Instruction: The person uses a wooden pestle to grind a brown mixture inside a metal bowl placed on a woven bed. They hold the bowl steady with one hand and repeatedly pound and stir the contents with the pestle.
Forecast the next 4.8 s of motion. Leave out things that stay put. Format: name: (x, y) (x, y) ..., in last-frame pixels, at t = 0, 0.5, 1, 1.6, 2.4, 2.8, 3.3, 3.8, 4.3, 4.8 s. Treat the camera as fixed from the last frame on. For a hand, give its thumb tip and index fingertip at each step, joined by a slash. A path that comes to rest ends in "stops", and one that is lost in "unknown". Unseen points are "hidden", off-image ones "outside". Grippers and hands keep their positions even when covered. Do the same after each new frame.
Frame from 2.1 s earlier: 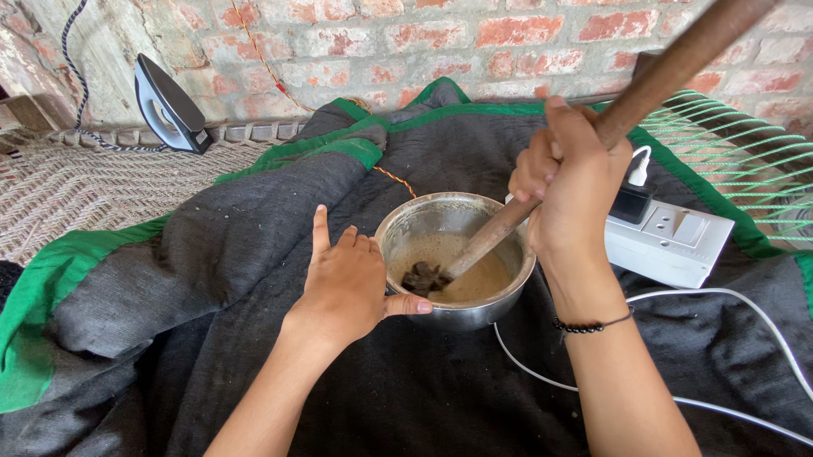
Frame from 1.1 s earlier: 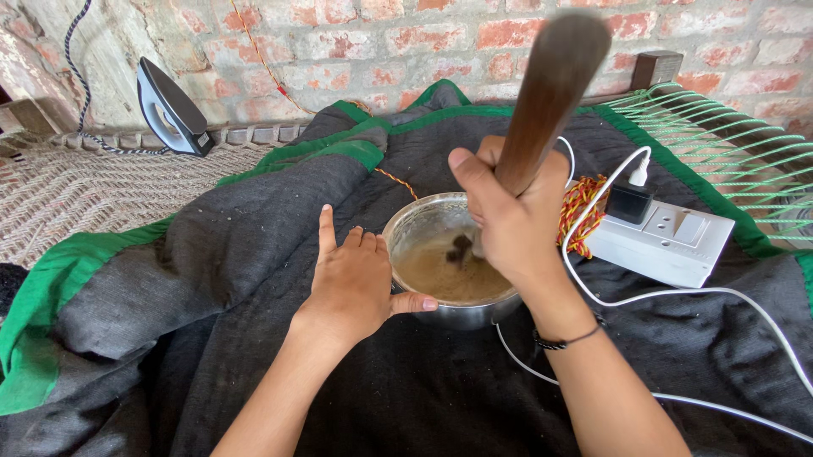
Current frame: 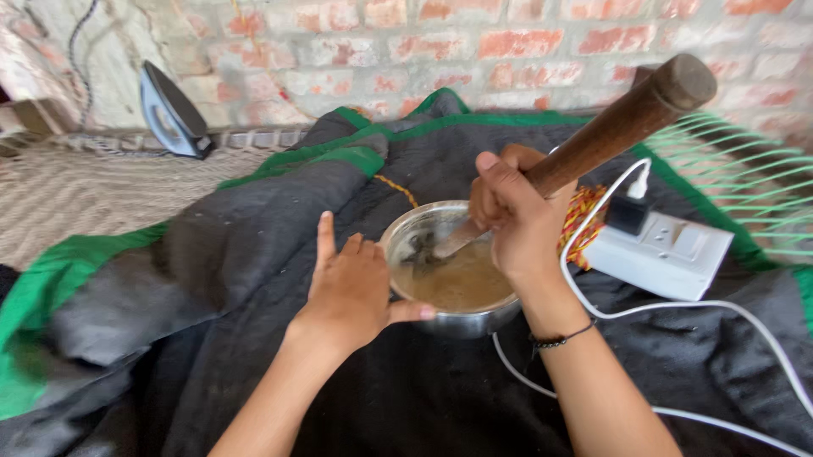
long wooden pestle with a dark head: (544, 178) (549, 169) (539, 177) (346, 242) (371, 287) (325, 311) (325, 309) (336, 310) (348, 308) (368, 310)
left hand: (435, 307)/(368, 244) (431, 313)/(370, 247) (430, 314)/(372, 247) (300, 189)/(352, 117) (401, 339)/(421, 212) (373, 323)/(403, 206) (372, 331)/(419, 210) (291, 291)/(364, 175) (306, 281)/(337, 169) (303, 282)/(369, 157)
right hand: (485, 141)/(521, 186) (491, 144)/(524, 192) (483, 151)/(507, 198) (316, 288)/(341, 195) (355, 233)/(328, 119) (349, 295)/(330, 174) (268, 314)/(307, 172) (294, 309)/(320, 159) (330, 311)/(345, 162) (357, 258)/(381, 111)

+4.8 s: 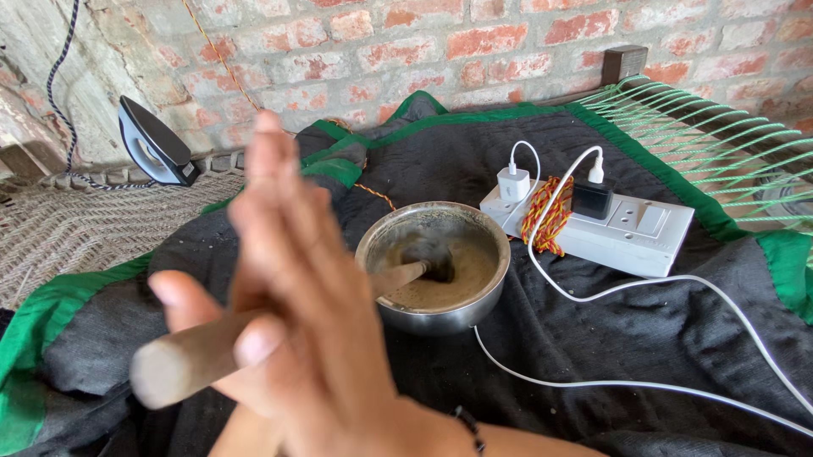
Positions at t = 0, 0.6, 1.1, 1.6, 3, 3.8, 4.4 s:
long wooden pestle with a dark head: (292, 320) (277, 322) (291, 306) (285, 308) (312, 234) (311, 257) (310, 266)
left hand: (213, 301)/(306, 175) (69, 293)/(235, 132) (154, 285)/(264, 147) (154, 282)/(277, 157) (228, 246)/(265, 174) (291, 245)/(336, 192) (289, 244)/(342, 191)
right hand: (242, 275)/(283, 135) (269, 306)/(254, 199) (293, 274)/(288, 172) (272, 278)/(285, 173) (321, 203)/(317, 172) (326, 215)/(327, 176) (331, 217)/(330, 176)

